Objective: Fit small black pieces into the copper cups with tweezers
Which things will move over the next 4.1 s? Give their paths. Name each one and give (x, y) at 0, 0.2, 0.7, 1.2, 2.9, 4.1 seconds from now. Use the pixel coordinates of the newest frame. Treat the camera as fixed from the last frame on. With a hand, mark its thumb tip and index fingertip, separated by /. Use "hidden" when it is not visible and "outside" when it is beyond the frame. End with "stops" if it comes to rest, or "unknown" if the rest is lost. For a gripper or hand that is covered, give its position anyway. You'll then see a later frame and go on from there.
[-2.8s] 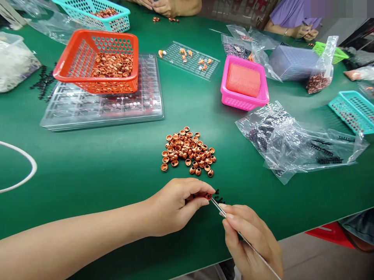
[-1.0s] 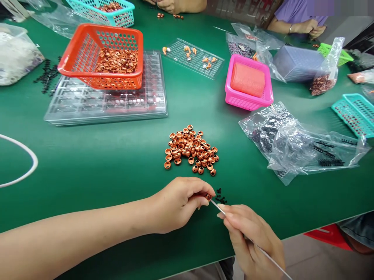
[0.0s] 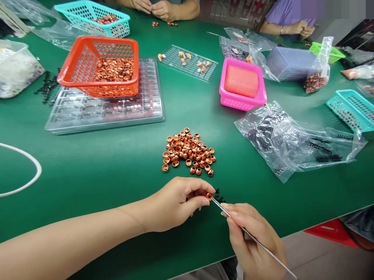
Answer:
metal tweezers: (254, 238) (253, 237) (251, 238) (246, 234) (265, 230) (269, 236)
copper cup: (209, 196) (209, 196) (208, 196) (206, 196) (189, 200) hidden
left hand: (167, 199)/(173, 198) (167, 200)/(173, 198) (167, 199)/(173, 198) (162, 199)/(171, 201) (141, 205)/(150, 209) (156, 184)/(155, 187)
right hand: (190, 222)/(190, 217) (191, 222)/(189, 217) (189, 223)/(187, 217) (188, 225)/(185, 218) (208, 220)/(206, 217) (204, 222)/(203, 219)

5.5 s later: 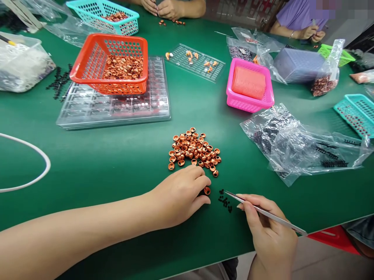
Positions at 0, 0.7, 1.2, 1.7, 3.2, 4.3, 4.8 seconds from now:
metal tweezers: (266, 213) (264, 213) (267, 214) (266, 214) (263, 220) (262, 223) (268, 224)
right hand: (204, 204)/(203, 199) (204, 205)/(204, 201) (206, 203)/(203, 201) (204, 204)/(202, 202) (199, 208)/(197, 203) (198, 209)/(196, 203) (201, 210)/(201, 205)

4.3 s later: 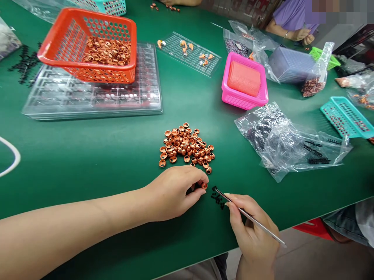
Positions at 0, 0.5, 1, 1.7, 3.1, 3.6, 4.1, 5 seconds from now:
metal tweezers: (251, 218) (255, 218) (253, 218) (248, 229) (239, 231) (241, 231) stops
left hand: (160, 189)/(163, 187) (159, 188)/(164, 187) (159, 188)/(163, 188) (162, 195)/(167, 193) stops
right hand: (190, 206)/(189, 200) (193, 206)/(193, 202) (192, 206)/(189, 201) (187, 214)/(188, 210) (183, 216)/(182, 211) stops

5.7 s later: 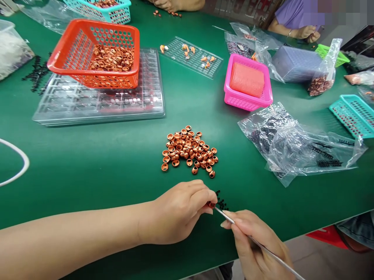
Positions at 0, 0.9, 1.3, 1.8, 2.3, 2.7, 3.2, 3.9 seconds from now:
metal tweezers: (258, 243) (265, 250) (263, 247) (260, 246) (253, 245) (266, 244) (270, 244) (272, 243)
copper cup: (212, 205) (215, 203) (214, 201) (213, 202) (211, 202) (213, 202) (189, 210) (188, 213)
left hand: (169, 203)/(174, 209) (171, 203)/(175, 203) (171, 202)/(174, 201) (171, 203)/(175, 201) (167, 200)/(170, 206) (168, 202)/(172, 204) (142, 219)/(140, 222) (152, 174)/(152, 177)
right hand: (195, 228)/(194, 226) (193, 225)/(193, 222) (193, 226)/(194, 222) (191, 224)/(192, 219) (189, 227)/(188, 224) (193, 226)/(194, 222) (200, 224)/(202, 222) (201, 223)/(204, 222)

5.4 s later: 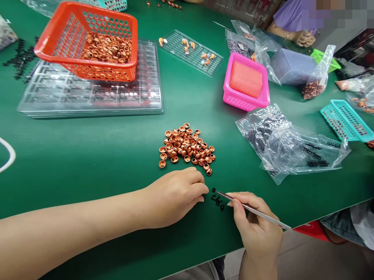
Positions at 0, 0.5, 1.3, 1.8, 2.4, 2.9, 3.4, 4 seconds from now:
metal tweezers: (254, 211) (254, 212) (258, 217) (256, 218) (254, 216) (259, 217) (257, 215) (257, 234)
copper cup: hidden hidden hidden hidden (200, 187) (201, 185) (200, 185) (207, 195)
left hand: (160, 193)/(165, 195) (157, 188)/(164, 190) (157, 188)/(164, 190) (156, 189)/(165, 192) (153, 192)/(157, 185) (156, 189)/(157, 185) (156, 188)/(159, 186) (160, 196)/(164, 196)
right hand: (193, 201)/(192, 198) (192, 203)/(192, 198) (193, 203)/(192, 200) (192, 204)/(191, 200) (192, 206)/(191, 200) (195, 206)/(195, 200) (195, 204)/(195, 199) (189, 220)/(191, 217)

